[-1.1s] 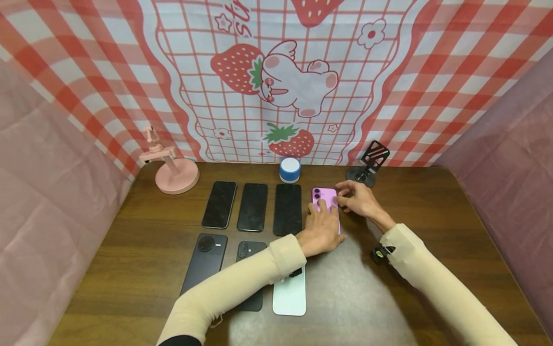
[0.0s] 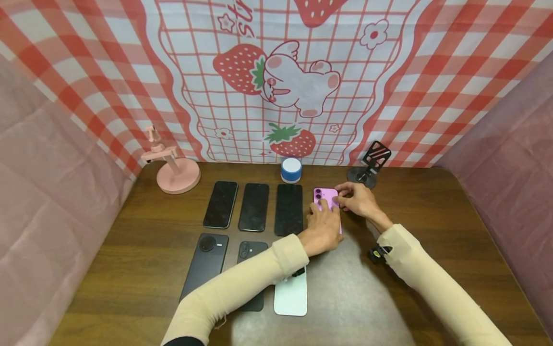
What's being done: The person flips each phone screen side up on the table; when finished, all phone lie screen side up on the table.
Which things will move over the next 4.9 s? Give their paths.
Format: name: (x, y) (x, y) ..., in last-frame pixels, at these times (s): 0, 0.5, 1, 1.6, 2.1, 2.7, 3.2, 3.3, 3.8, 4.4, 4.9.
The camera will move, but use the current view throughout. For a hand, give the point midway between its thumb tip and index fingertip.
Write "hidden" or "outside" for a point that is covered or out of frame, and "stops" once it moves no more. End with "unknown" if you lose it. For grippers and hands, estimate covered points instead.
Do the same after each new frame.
left hand: (338, 222) (338, 222) (338, 221) (338, 221) (340, 221) (340, 216) (338, 212) (338, 212) (339, 208) (336, 206) (328, 206)

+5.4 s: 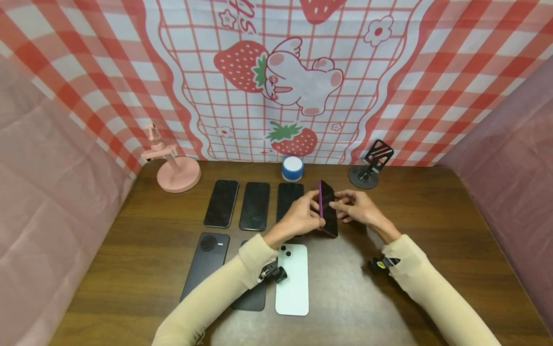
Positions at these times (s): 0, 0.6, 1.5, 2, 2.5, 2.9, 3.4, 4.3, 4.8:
left hand: (322, 206) (317, 208) (317, 214) (317, 216) (312, 213) (289, 219) (247, 229) (211, 254) (207, 263)
right hand: (332, 199) (333, 201) (336, 203) (337, 204) (332, 209) (315, 218) (283, 227) (239, 237) (226, 236)

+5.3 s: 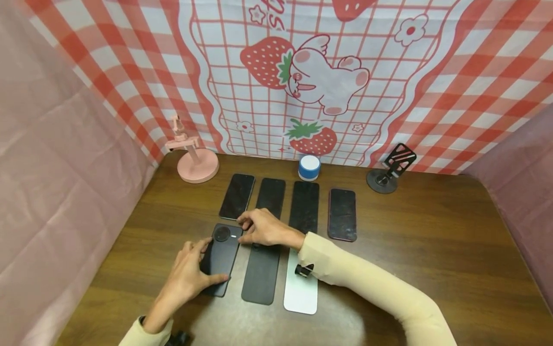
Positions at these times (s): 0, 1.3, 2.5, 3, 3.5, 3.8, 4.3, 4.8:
left hand: (221, 257) (222, 257) (224, 260) (224, 259) (224, 257) (221, 253) (215, 249) (210, 249)

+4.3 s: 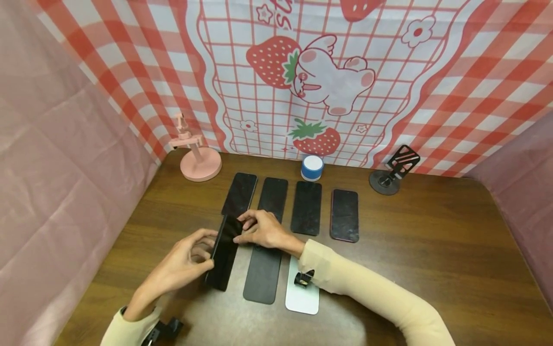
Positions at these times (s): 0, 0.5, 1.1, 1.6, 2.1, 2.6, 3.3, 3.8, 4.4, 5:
left hand: (217, 248) (212, 248) (211, 251) (212, 253) (213, 253) (213, 252) (218, 241) (254, 248) (269, 262) (274, 272)
right hand: (237, 229) (236, 229) (236, 232) (235, 232) (235, 232) (236, 234) (258, 238) (272, 240) stops

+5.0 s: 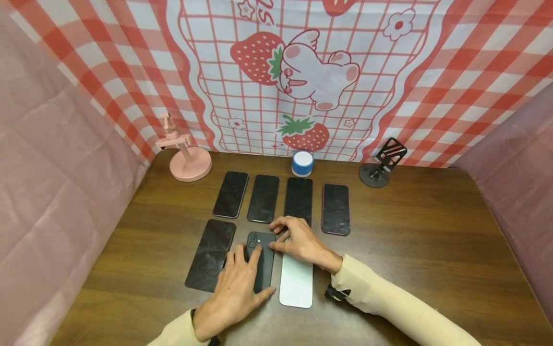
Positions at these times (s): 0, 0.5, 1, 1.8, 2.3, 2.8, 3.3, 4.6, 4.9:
dark gray dual-camera phone: (258, 265) (258, 265) (259, 264) (259, 263) (258, 261) (257, 259) (254, 257) (249, 257) (248, 257)
left hand: (267, 268) (268, 268) (267, 266) (266, 265) (263, 263) (261, 263) (258, 263) (241, 254) (240, 255)

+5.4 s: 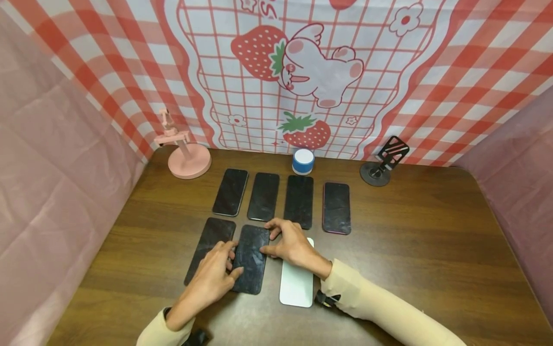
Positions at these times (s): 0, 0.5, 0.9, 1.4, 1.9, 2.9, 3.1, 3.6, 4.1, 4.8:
left hand: (241, 256) (243, 257) (242, 256) (248, 253) (268, 255) (302, 270) (304, 275) (309, 283) stops
right hand: (262, 238) (263, 239) (263, 240) (267, 240) (283, 237) (310, 243) stops

